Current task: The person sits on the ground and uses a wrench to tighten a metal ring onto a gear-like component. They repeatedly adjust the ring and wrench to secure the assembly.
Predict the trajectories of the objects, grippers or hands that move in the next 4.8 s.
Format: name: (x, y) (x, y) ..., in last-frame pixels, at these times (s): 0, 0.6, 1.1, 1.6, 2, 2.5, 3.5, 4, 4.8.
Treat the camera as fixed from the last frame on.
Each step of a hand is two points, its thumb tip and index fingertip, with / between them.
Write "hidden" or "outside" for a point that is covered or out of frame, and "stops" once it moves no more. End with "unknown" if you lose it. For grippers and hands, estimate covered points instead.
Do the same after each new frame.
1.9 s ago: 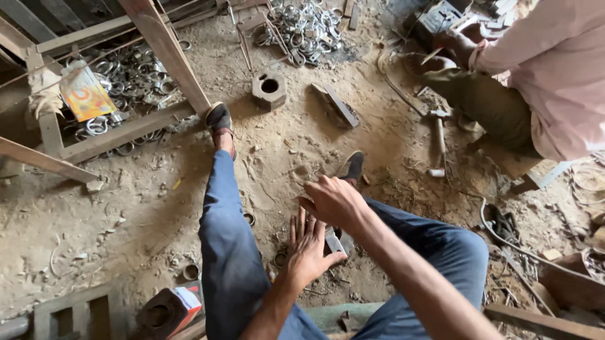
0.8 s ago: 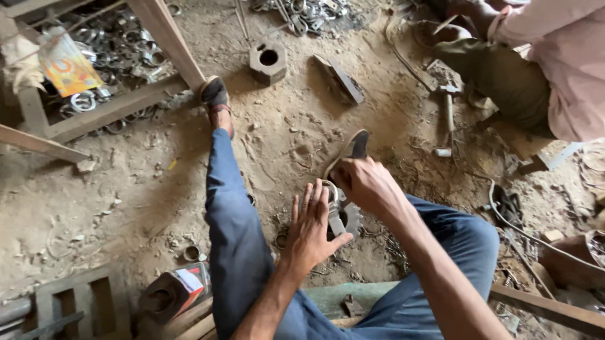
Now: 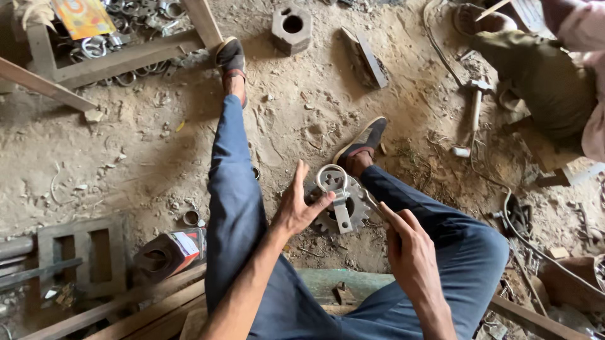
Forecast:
metal ring clamp with flat bracket: (337, 195) (337, 201) (329, 201) (317, 219) (322, 213) (316, 226) (326, 217) (322, 218) (334, 210)
small open-end wrench: (374, 205) (363, 209) (379, 201) (364, 218) (356, 229) (357, 225) (371, 226) (365, 221) (380, 215)
left hand: (328, 198)/(298, 159) (338, 200)/(338, 178) (316, 194)/(316, 193) (293, 188)/(319, 192) (303, 210)/(303, 203) (291, 195)/(311, 199) (295, 207)/(309, 211) (312, 214)/(313, 207) (332, 223)/(321, 198)
right hand: (388, 226)/(382, 203) (367, 217)/(364, 204) (365, 213)/(362, 212) (344, 227)/(340, 216) (343, 234)/(343, 235) (345, 239)/(338, 242) (350, 231)/(351, 226) (346, 230)/(348, 226) (358, 223)/(357, 222)

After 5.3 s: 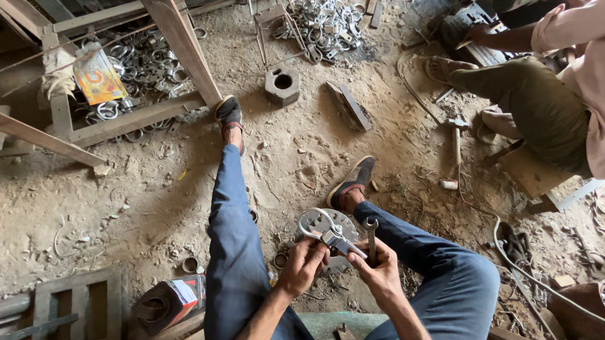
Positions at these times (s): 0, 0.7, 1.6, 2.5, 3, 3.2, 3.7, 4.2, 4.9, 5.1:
metal ring clamp with flat bracket: (329, 235) (330, 238) (328, 232) (312, 228) (320, 238) stops
small open-end wrench: (372, 241) (370, 243) (367, 245) (344, 238) (340, 244) (339, 244) (337, 246) (333, 246) (338, 248) (338, 246)
left hand: (323, 244)/(327, 254) (323, 247)/(326, 253) (321, 243)/(326, 246) (309, 232)/(317, 227) (308, 231)/(324, 247) (309, 231)/(324, 250) (301, 230)/(321, 243) (301, 231)/(315, 235) (307, 231)/(315, 212) (307, 233)/(314, 218)
right hand: (348, 255)/(350, 250) (347, 256)/(349, 251) (343, 262)/(347, 253) (353, 249)/(351, 236) (347, 251)/(343, 238) (349, 251)/(342, 236) (346, 258)/(336, 239) (339, 258)/(334, 239) (346, 253)/(340, 239) (349, 252)/(342, 237)

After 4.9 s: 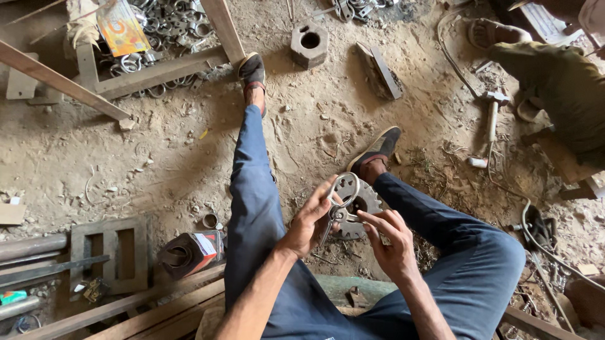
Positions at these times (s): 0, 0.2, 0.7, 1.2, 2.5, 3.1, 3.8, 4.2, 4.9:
metal ring clamp with flat bracket: (338, 207) (336, 205) (333, 217) (325, 216) (324, 198) (326, 217) (328, 228) (324, 220) (314, 204)
small open-end wrench: (356, 219) (357, 217) (351, 225) (348, 223) (340, 229) (347, 226) (347, 235) (342, 231) (333, 226)
left hand: (326, 199)/(336, 180) (326, 201)/(334, 187) (327, 206)/(342, 193) (321, 195)/(332, 199) (319, 199)/(312, 195) (328, 193)/(330, 201) (335, 207)/(343, 212) (320, 196)/(330, 203) (300, 197)/(306, 196)
right hand: (364, 225)/(360, 211) (367, 224)/(362, 209) (360, 232)/(353, 216) (362, 234)/(354, 217) (348, 240)/(338, 245) (355, 235)/(354, 225) (354, 243)/(352, 231) (347, 238)/(346, 231) (336, 237)/(337, 234)

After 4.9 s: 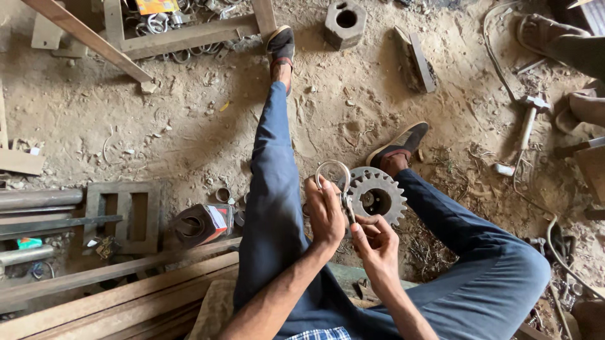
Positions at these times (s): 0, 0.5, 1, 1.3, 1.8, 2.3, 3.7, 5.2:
metal ring clamp with flat bracket: (337, 191) (342, 191) (346, 190) (351, 192) (355, 196) (350, 188) (325, 178) (380, 228)
small open-end wrench: (352, 215) (360, 209) (363, 217) (367, 222) (363, 228) (367, 219) (387, 208) (376, 205)
left hand: (323, 182)/(328, 182) (342, 185)/(331, 178) (361, 196)/(336, 165) (366, 207)/(341, 166) (364, 209)/(343, 169) (363, 202)/(338, 162) (333, 182)/(318, 157) (367, 233)/(379, 234)
right hand: (353, 227)/(354, 224) (362, 221)/(355, 223) (361, 228)/(362, 207) (359, 230)/(356, 219) (350, 233)/(353, 224) (362, 229)/(376, 191) (388, 224)/(393, 210) (380, 238)/(381, 217)

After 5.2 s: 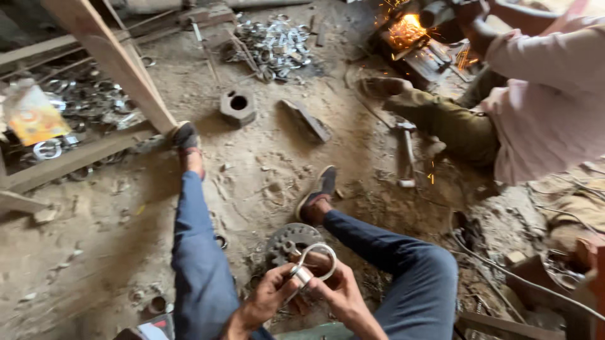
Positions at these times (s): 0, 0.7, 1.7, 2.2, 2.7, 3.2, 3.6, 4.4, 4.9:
metal ring clamp with flat bracket: (308, 270) (300, 274) (305, 281) (299, 278) (306, 264) (308, 253) (296, 251) (288, 259) (285, 267)
left hand: (298, 280)/(310, 275) (295, 284)/(299, 271) (295, 303)/(301, 290) (302, 289)/(300, 283) (293, 281)/(299, 262) (273, 248)/(285, 233) (281, 259)/(288, 238) (290, 268)/(284, 248) (260, 253)/(277, 265)
right hand: (308, 280)/(306, 258) (312, 283)/(306, 266) (304, 283)/(305, 262) (302, 275)/(323, 269) (331, 252)/(321, 258) (345, 241)/(335, 257) (330, 245)/(314, 245) (305, 266)/(301, 257) (301, 273)/(292, 262)

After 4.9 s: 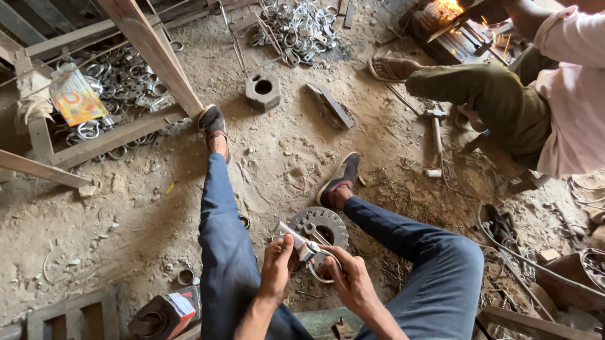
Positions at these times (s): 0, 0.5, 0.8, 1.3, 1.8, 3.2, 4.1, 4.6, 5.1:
metal ring clamp with flat bracket: (310, 251) (312, 245) (314, 246) (314, 254) (323, 250) (295, 244) (292, 247) (292, 241) (273, 231)
small open-end wrench: (317, 234) (317, 234) (317, 234) (317, 234) (317, 234) (324, 237) (306, 260) (308, 262) (307, 237)
left hand: (287, 236)/(302, 249) (312, 251)/(312, 239) (317, 256)/(312, 235) (295, 241)/(307, 250) (301, 252)/(306, 230) (283, 226)/(296, 235) (275, 236)/(287, 229) (275, 236)/(285, 230) (258, 225)/(268, 227)
right hand: (326, 257)/(317, 247) (327, 253)/(321, 242) (331, 251)/(326, 248) (332, 252)/(328, 256) (355, 237)/(352, 227) (338, 244)/(336, 236) (313, 264)/(316, 259) (310, 264)/(314, 257) (332, 260)/(316, 236)

